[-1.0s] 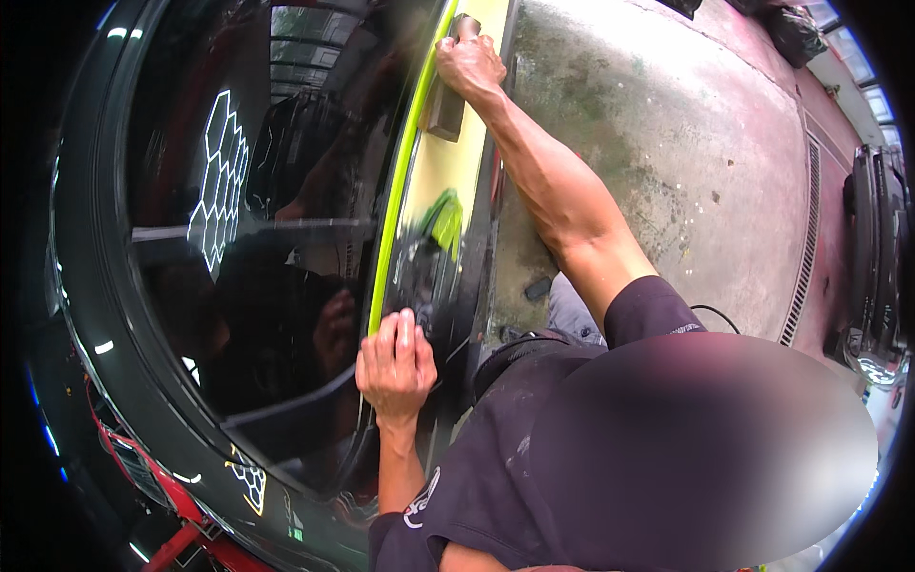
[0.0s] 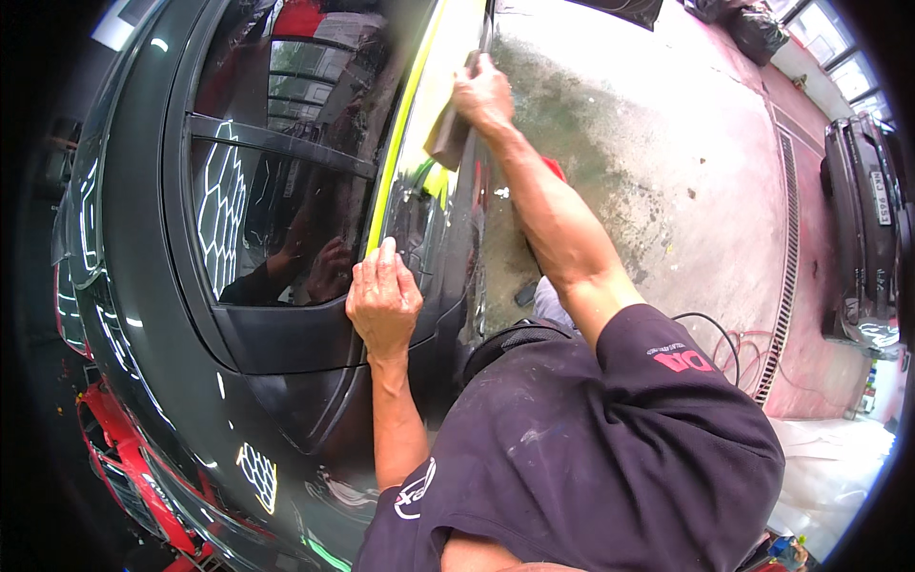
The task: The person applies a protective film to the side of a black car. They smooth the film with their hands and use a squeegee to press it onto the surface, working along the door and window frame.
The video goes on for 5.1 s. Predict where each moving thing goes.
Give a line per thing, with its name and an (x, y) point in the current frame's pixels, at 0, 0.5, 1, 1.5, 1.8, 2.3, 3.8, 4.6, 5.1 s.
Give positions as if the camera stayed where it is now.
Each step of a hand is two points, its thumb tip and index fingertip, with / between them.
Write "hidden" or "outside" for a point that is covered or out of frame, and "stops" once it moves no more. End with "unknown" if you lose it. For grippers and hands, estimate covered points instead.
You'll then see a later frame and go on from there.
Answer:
dark rectangular sanding block: (456, 113) (626, 109) (700, 94) (623, 11) outside outside (445, 22) (424, 90) (414, 137)
left hand: (391, 259)/(386, 242) (449, 193)/(385, 187) (442, 89)/(394, 101) (468, 17)/(431, 16) outside outside/(468, 15) (434, 20)/(440, 29) (413, 91)/(420, 109) (400, 136)/(401, 157)
right hand: (456, 74)/(473, 68) (627, 78)/(630, 75) (696, 68)/(696, 68) outside outside outside outside outside outside

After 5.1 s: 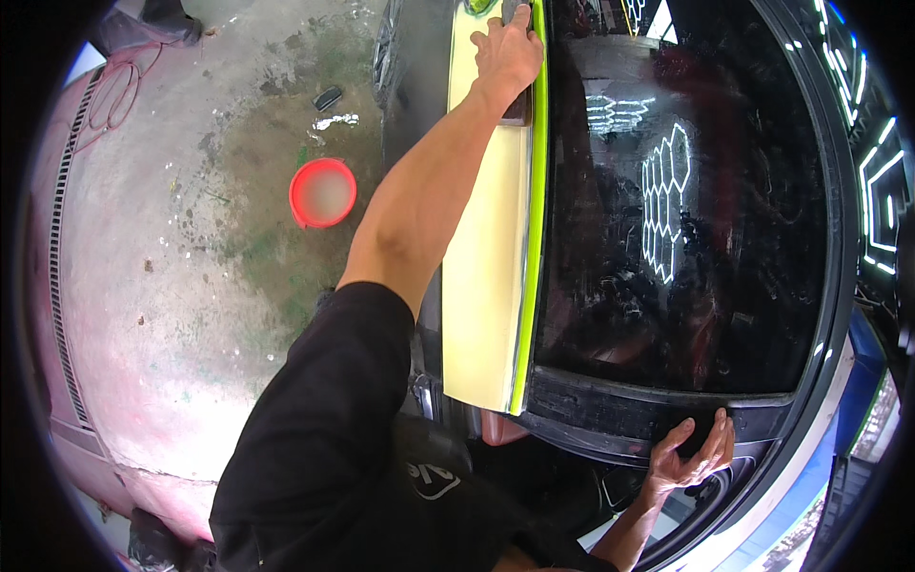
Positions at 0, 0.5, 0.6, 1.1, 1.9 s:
dark rectangular sanding block: (516, 61) (524, 90) (524, 118) (525, 33) (528, 69)
left hand: (536, 46)/(530, 21) (539, 71)/(530, 38) (543, 86)/(533, 51) (542, 23)/outside (544, 37)/(534, 10)

